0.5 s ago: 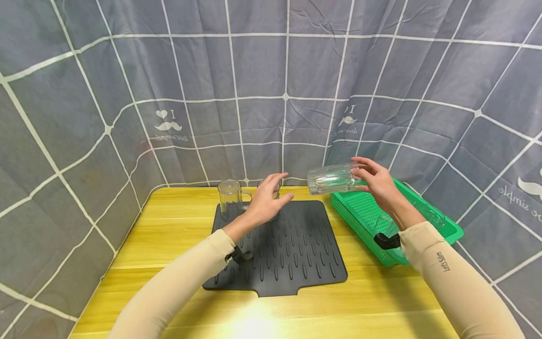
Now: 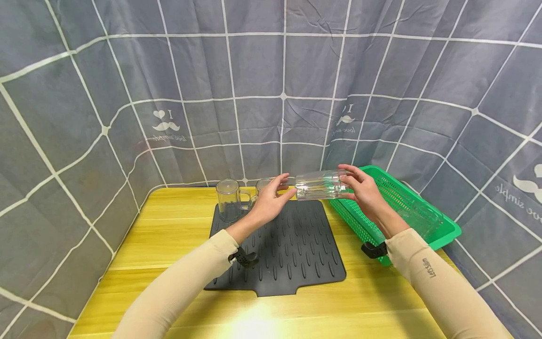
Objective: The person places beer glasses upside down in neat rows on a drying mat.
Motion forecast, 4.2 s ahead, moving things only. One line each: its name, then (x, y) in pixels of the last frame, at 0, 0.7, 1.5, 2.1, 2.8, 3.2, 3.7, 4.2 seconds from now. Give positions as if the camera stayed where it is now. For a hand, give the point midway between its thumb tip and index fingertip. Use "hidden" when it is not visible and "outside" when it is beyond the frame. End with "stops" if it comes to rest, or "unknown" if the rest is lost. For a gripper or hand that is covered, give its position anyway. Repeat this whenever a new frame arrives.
clear glass beer mug: (320, 186) (308, 190) (310, 193) (306, 196) (304, 198) (300, 200) stops
left hand: (291, 181) (289, 182) (293, 178) (299, 181) (304, 184) stops
right hand: (337, 171) (326, 178) (327, 185) (335, 191) (341, 194) (345, 193) (356, 189) (370, 189)

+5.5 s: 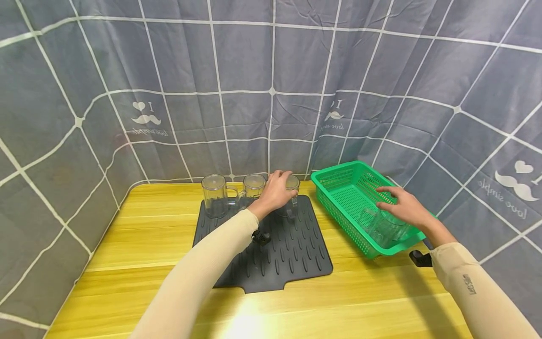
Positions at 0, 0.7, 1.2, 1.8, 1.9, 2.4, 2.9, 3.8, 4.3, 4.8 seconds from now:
clear glass beer mug: (379, 227) (379, 227) (379, 227) (379, 227) (379, 227) (379, 227) (379, 227) (397, 242) (391, 239) (384, 232)
left hand: (292, 182) (295, 182) (292, 183) (288, 188) (288, 189) (286, 201) (277, 220) (260, 245) (244, 253) (238, 262)
right hand: (372, 196) (371, 211) (371, 214) (369, 216) (369, 216) (371, 217) (374, 218) (374, 218) (373, 216) (371, 207)

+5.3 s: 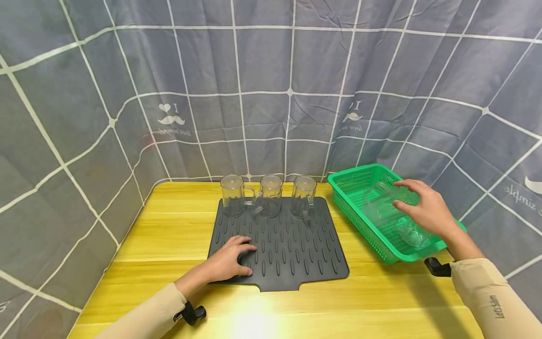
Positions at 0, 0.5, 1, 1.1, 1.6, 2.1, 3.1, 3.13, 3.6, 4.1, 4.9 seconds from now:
clear glass beer mug: (389, 204) (384, 194) (365, 192) (360, 193) (344, 199) (330, 207) (306, 220) (305, 220) (293, 223) (286, 227) (270, 228)
left hand: (252, 261) (252, 261) (252, 262) (251, 262) (252, 261) (252, 258) (269, 229) (269, 228) (270, 224) (266, 224) (250, 221)
right hand: (391, 193) (395, 180) (379, 179) (375, 180) (358, 186) (346, 192) (321, 206) (320, 206) (308, 209) (302, 215) (293, 221)

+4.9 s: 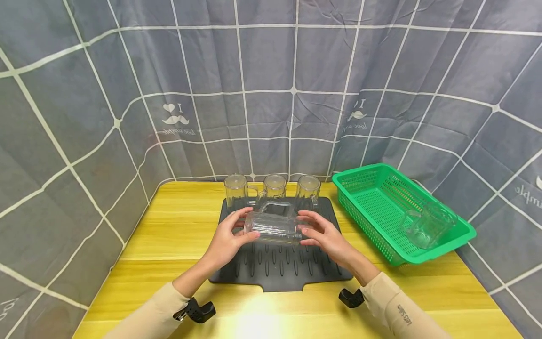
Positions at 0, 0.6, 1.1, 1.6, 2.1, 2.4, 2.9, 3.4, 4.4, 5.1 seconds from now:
clear glass beer mug: (274, 228) (256, 233) (240, 230) (231, 229) stops
left hand: (254, 221) (247, 225) (235, 218) (229, 215) (229, 215) (231, 214) (233, 214) (233, 214) (236, 216) (246, 226)
right hand: (297, 221) (305, 224) (318, 223) (326, 222) (333, 220) (336, 218) (343, 215) (355, 210) (374, 200) (393, 197)

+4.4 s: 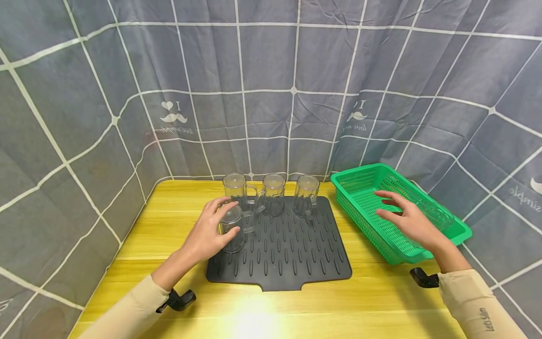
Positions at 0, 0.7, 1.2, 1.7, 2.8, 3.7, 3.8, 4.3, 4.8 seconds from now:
clear glass beer mug: (431, 220) (431, 220) (431, 220) (431, 220) (422, 228) (421, 229) (420, 229) (412, 220) (398, 208)
left hand: (235, 216) (245, 227) (263, 248) (272, 264) (272, 269) unknown
right hand: (373, 201) (392, 198) (404, 197) (410, 198) (421, 208) (421, 210) (421, 210) (418, 203) (412, 193)

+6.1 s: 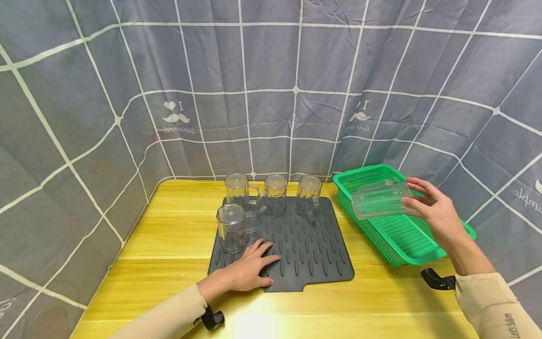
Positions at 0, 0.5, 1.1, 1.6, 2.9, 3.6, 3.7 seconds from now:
clear glass beer mug: (381, 201) (367, 206) (354, 212) (339, 219) (313, 232) (306, 234) (305, 234)
right hand: (402, 191) (388, 195) (375, 201) (357, 207) (329, 219) (323, 223) (322, 224)

